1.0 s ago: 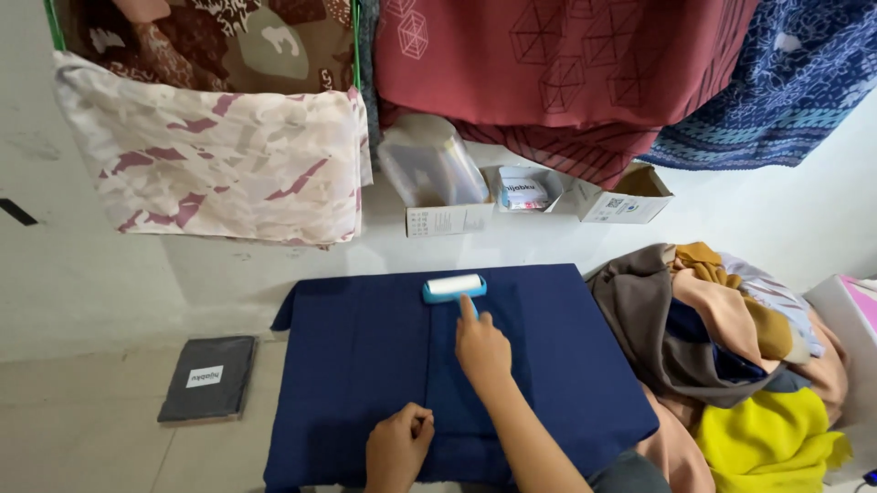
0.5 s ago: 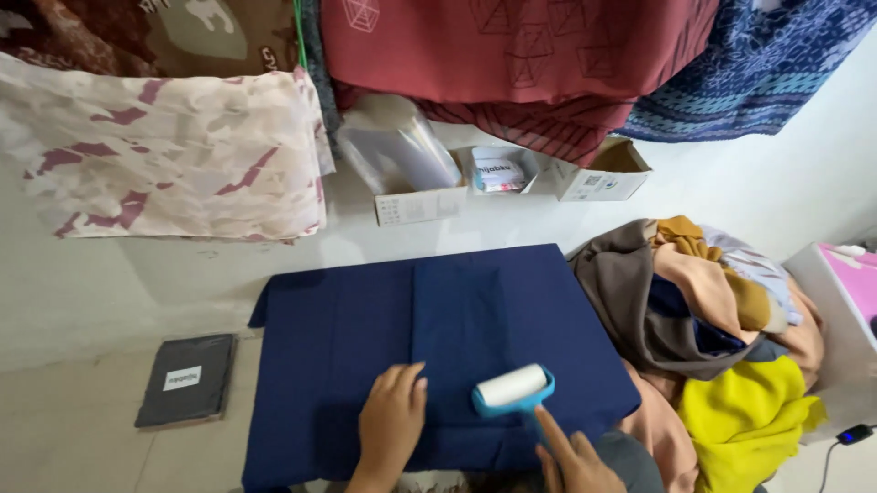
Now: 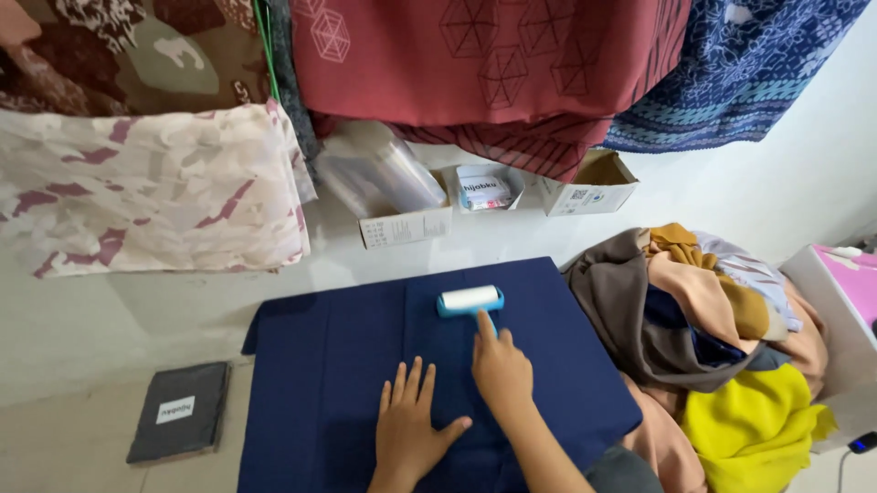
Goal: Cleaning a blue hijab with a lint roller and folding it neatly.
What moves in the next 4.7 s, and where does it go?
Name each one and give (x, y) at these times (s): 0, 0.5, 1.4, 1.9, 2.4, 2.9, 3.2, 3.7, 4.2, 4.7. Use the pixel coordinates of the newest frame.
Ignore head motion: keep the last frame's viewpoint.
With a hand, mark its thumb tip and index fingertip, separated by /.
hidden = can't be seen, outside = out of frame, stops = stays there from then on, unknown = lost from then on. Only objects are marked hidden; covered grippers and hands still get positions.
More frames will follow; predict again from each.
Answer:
blue lint roller with white roll: (473, 304) (502, 369) (502, 385) (470, 302) (420, 289) (510, 425) (494, 335) (538, 260) (594, 175) (602, 190)
left hand: (470, 418)/(431, 365) (463, 413)/(434, 365) (431, 404)/(422, 372) (431, 405)/(410, 369) (432, 405)/(409, 370) (425, 403)/(411, 370) (424, 403)/(410, 369) (425, 406)/(407, 370) (425, 404)/(408, 371) (424, 369)/(406, 340)
right hand: (477, 342)/(482, 314) (515, 427)/(520, 386) (518, 437)/(520, 397) (478, 340)/(480, 311) (431, 324)/(433, 296) (544, 471)/(533, 439) (500, 376)/(505, 344) (579, 295)/(581, 268) (624, 191)/(621, 169) (512, 318)/(515, 321)

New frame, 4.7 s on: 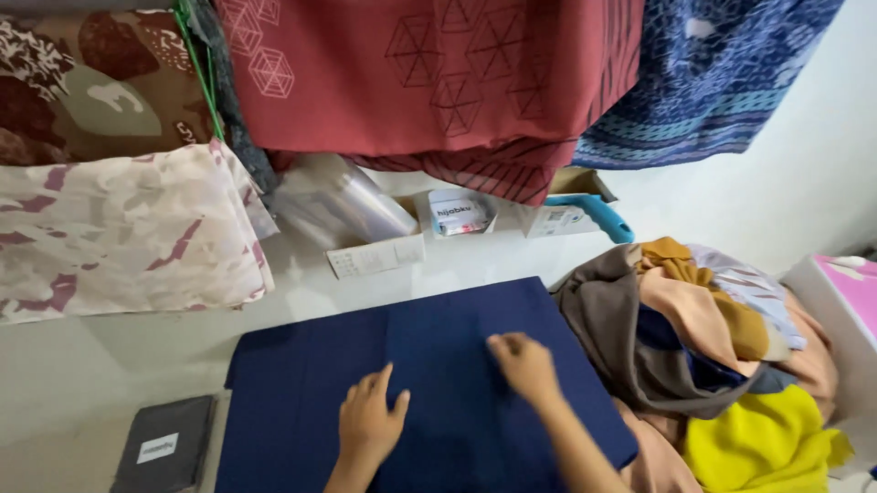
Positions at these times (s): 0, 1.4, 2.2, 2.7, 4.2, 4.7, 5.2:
dark blue hijab: (444, 394) (421, 446) (414, 383) (408, 391) stops
left hand: (406, 395)/(388, 365) outside (368, 377)/(362, 384) (366, 392)/(356, 398) (401, 394)/(378, 362) (403, 413)/(391, 377) (396, 462)/(399, 398)
right hand: (497, 338)/(501, 341) (513, 472)/(462, 467) (442, 347)/(455, 340) (444, 353)/(456, 359) (402, 386)/(423, 339) (411, 386)/(421, 346) (429, 446)/(407, 386)

